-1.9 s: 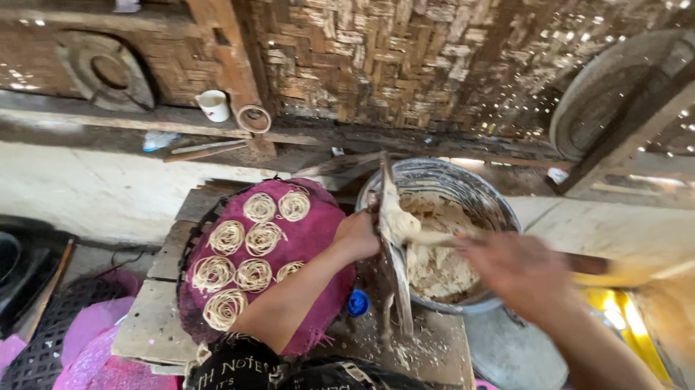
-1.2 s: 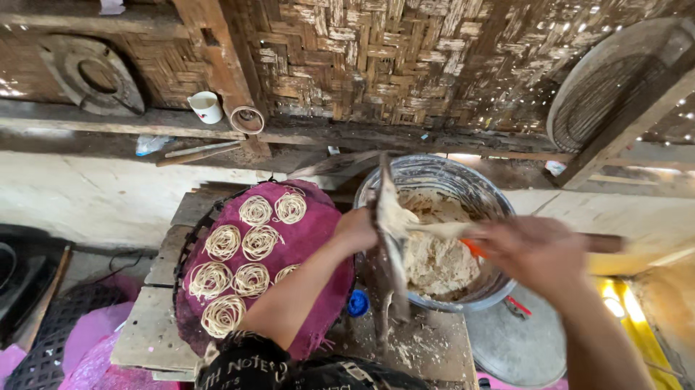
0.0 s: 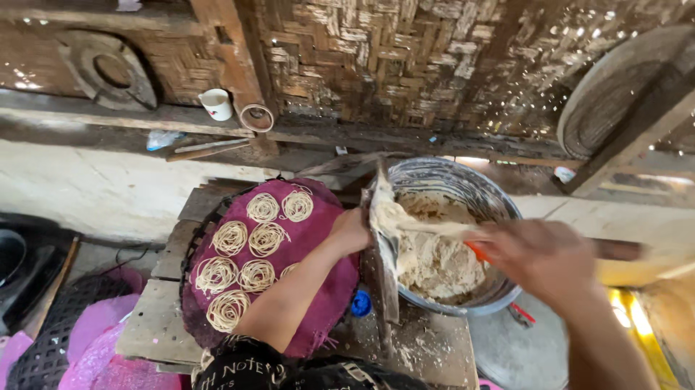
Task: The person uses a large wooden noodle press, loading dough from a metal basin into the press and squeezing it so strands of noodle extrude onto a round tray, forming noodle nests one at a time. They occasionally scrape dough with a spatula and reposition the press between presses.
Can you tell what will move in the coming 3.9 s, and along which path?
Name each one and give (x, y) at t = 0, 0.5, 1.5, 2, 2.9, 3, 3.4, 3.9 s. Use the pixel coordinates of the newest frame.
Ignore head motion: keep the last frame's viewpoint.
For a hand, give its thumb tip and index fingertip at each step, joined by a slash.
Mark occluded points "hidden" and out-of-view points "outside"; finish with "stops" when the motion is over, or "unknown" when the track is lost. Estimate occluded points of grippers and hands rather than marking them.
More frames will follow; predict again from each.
wooden noodle press mold with metal barrel: (383, 222) (401, 234) (388, 216) (397, 223) (395, 224) (404, 231) (413, 233) (339, 184)
wooden noodle press plunger: (377, 280) (387, 279) (392, 273) (398, 288) (395, 286) (399, 293) (390, 274) (375, 259)
wooden-handled dough knife: (510, 238) (521, 235) (466, 263) (462, 247) (466, 254) (471, 236) (484, 243) hidden
left hand: (378, 231)/(374, 219) (392, 242)/(392, 228) (393, 227)/(387, 211) (399, 230)/(392, 213) (405, 232)/(410, 211) (409, 240)/(420, 218) (410, 241)/(410, 221) (356, 206)/(366, 185)
right hand: (484, 243)/(485, 233) (497, 241)/(508, 238) (472, 271)/(474, 267) (462, 258)/(467, 254) (468, 263)/(472, 259) (470, 252)/(475, 250) (495, 258)/(498, 251) (498, 271)/(492, 244)

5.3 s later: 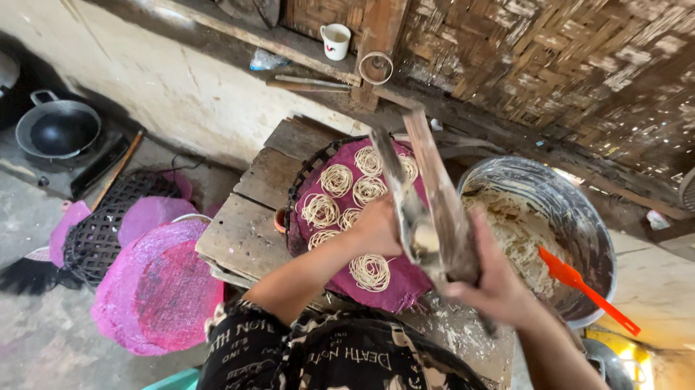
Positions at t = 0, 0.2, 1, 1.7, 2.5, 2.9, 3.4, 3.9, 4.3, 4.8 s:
wooden noodle press mold with metal barrel: (410, 222) (431, 221) (433, 228) (434, 247) (426, 202) (428, 195) (418, 202) (458, 200) (468, 216) (451, 232)
wooden noodle press plunger: (454, 222) (477, 215) (469, 232) (471, 255) (452, 194) (457, 194) (445, 204) (486, 201) (496, 211) (476, 234)
left hand: (411, 245)/(414, 216) (420, 237)/(444, 184) (377, 117)/(418, 109) (381, 133)/(425, 129) (365, 83)/(405, 75) (358, 72)/(403, 62) (348, 82)/(389, 74) (399, 59)/(450, 49) (417, 84)/(455, 76) (404, 115)/(436, 110)
right hand: (453, 292)/(470, 223) (500, 300)/(460, 253) (505, 287)/(477, 277) (505, 318)/(483, 298) (485, 237)/(457, 234) (490, 245)/(473, 242) (472, 254)/(461, 251) (515, 250)/(492, 251) (526, 253)/(502, 265) (504, 278)/(483, 293)

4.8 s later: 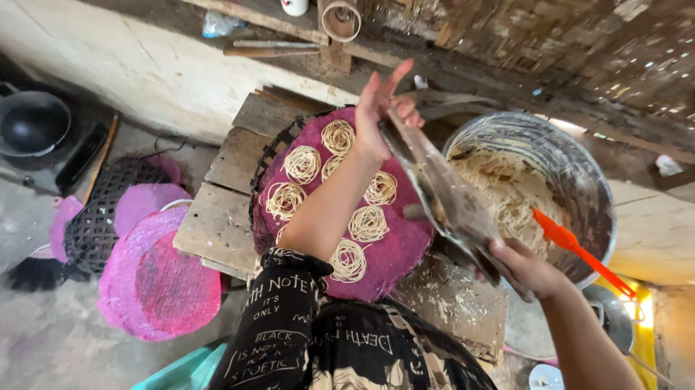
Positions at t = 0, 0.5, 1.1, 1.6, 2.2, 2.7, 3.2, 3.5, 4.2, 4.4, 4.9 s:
wooden noodle press mold with metal barrel: (434, 204) (431, 201) (433, 228) (449, 225) (441, 170) (426, 158) (421, 176) (431, 194) (485, 150) (518, 168) (525, 252)
wooden noodle press plunger: (462, 204) (463, 204) (455, 224) (480, 221) (462, 157) (449, 147) (439, 165) (451, 184) (502, 123) (568, 105) (666, 277)
left hand: (371, 76)/(409, 65) (362, 62)/(404, 47) (366, 98)/(402, 86) (394, 53)/(445, 37) (355, 26)/(395, 8) (341, 35)/(380, 19) (321, 43)/(361, 29) (354, 73)/(386, 67) (478, 147)/(482, 114) (500, 149)/(512, 132) (487, 248)/(492, 236)
right hand: (494, 246)/(474, 261) (496, 249)/(488, 262) (482, 264)/(481, 281) (526, 281)/(497, 283) (495, 182)/(483, 207) (494, 191)/(492, 214) (481, 205)/(482, 222) (484, 219)/(487, 236) (518, 198)/(491, 205) (586, 165)/(579, 154) (585, 274)/(612, 259)

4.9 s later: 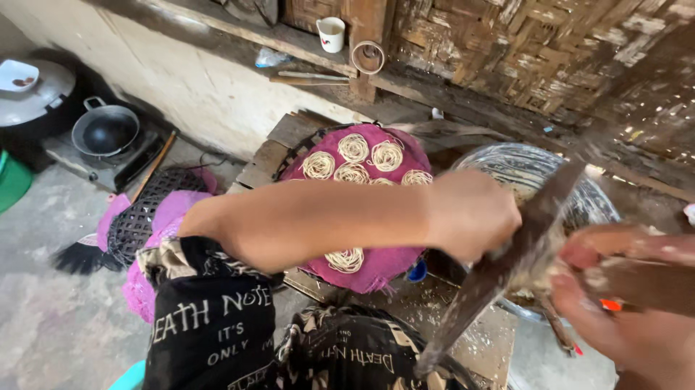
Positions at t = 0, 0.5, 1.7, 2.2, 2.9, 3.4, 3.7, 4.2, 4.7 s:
wooden noodle press mold with metal barrel: (510, 255) (447, 189) (265, 187) (279, 194) (439, 216) (489, 241) (468, 229) (491, 237) (471, 232)
wooden noodle press plunger: (646, 284) hidden (386, 205) (396, 219) (450, 265) (491, 275) (473, 264) (457, 276) (471, 281)
wooden-handled dough knife: (548, 309) (548, 309) (595, 284) (545, 254) (595, 268) (667, 254) (634, 278) (647, 275) (637, 285)
left hand: (475, 248)/(480, 237) (445, 219)/(466, 183) (299, 211)/(300, 187) (315, 222)/(318, 200) (447, 229)/(451, 211) (482, 248)/(489, 230) (461, 229)/(460, 216) (475, 240)/(472, 224) (469, 235)/(469, 215)

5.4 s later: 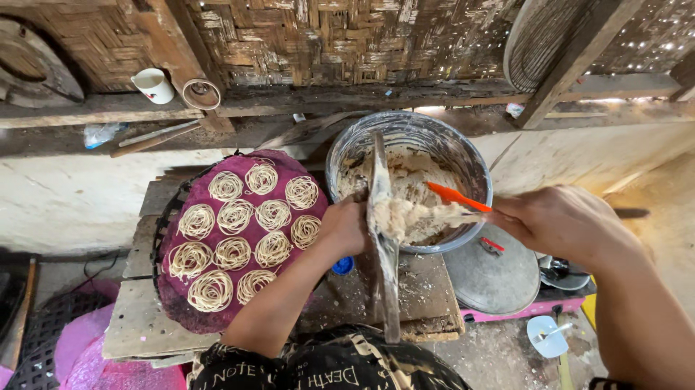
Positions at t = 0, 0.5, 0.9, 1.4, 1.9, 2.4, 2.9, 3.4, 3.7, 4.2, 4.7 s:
wooden noodle press mold with metal barrel: (381, 220) (356, 207) (371, 212) (361, 191) (380, 193) (363, 181) (351, 179) (362, 192) (361, 191) (344, 184) (294, 151)
wooden noodle press plunger: (371, 271) (374, 249) (365, 265) (360, 246) (389, 253) (378, 238) (366, 240) (367, 245) (368, 247) (367, 250) (356, 217)
wooden-handled dough knife: (505, 217) (479, 202) (472, 190) (461, 182) (421, 216) (426, 226) (417, 233) (440, 213) (433, 197) (430, 183) (447, 194)
left hand: (376, 226)/(374, 209) (350, 213)/(346, 204) (365, 217)/(361, 204) (357, 200)/(350, 192) (372, 199)/(362, 183) (359, 194)/(350, 185) (352, 189)/(343, 180) (353, 198)/(349, 185) (365, 201)/(367, 187) (360, 211)/(367, 194) (322, 182)/(326, 166)
right hand: (489, 220)/(494, 212) (452, 213)/(447, 195) (452, 203)/(467, 191) (455, 190)/(447, 183) (425, 222)/(427, 218) (426, 224)/(438, 219) (420, 233)/(427, 229) (448, 222)/(449, 218) (438, 213)/(443, 207) (431, 193)/(437, 187) (447, 206)/(454, 194)

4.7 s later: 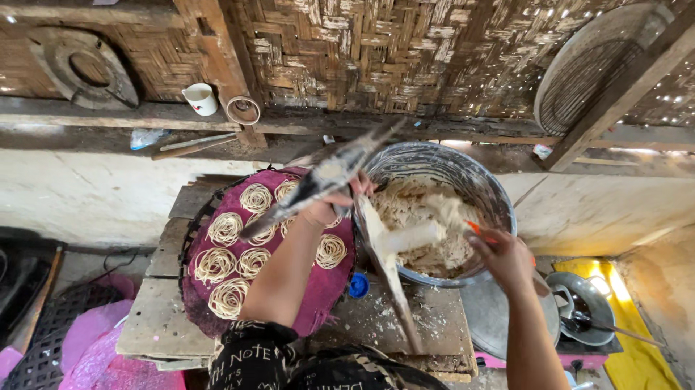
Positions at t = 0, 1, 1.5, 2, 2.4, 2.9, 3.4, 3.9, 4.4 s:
wooden noodle press mold with metal barrel: (329, 173) (340, 234) (329, 288) (347, 304) (374, 293) (435, 301) hidden hidden hidden
wooden noodle press plunger: (382, 244) (408, 234) (362, 296) (340, 354) (360, 344) (436, 381) (482, 385) (479, 369) (474, 366)
wooden-handled dough knife: (472, 230) (465, 256) (462, 269) (462, 269) (462, 269) hidden hidden hidden hidden
left hand: (352, 206)/(357, 191) (345, 273)/(347, 251) (337, 320)/(340, 277) (336, 367)/(369, 344) (388, 364)/(418, 336) (430, 358)/(463, 335) (432, 340)/(469, 322) (436, 330)/(475, 312) (432, 324)/(473, 303)
right hand: (471, 241)/(479, 230) (407, 298)/(432, 244) (366, 371)/(396, 295) outside/(342, 385) outside outside outside outside/(453, 373) outside/(451, 372)

